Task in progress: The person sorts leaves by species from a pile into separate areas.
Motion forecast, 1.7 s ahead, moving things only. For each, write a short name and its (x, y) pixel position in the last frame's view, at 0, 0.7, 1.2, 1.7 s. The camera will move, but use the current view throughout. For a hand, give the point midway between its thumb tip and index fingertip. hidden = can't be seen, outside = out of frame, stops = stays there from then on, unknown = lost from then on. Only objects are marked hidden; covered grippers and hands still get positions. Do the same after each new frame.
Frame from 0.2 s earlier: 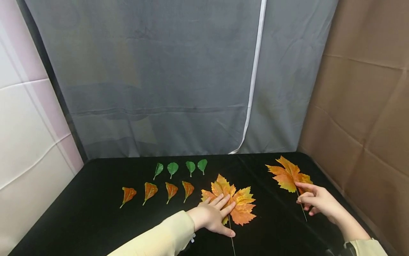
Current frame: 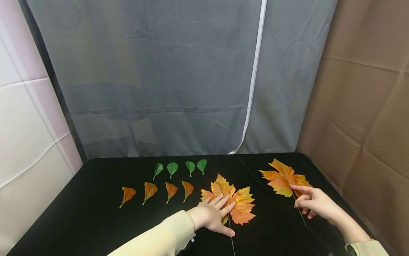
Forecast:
large orange maple leaf: (285, 180) (279, 195) stops
right hand: (283, 193) (277, 211) stops

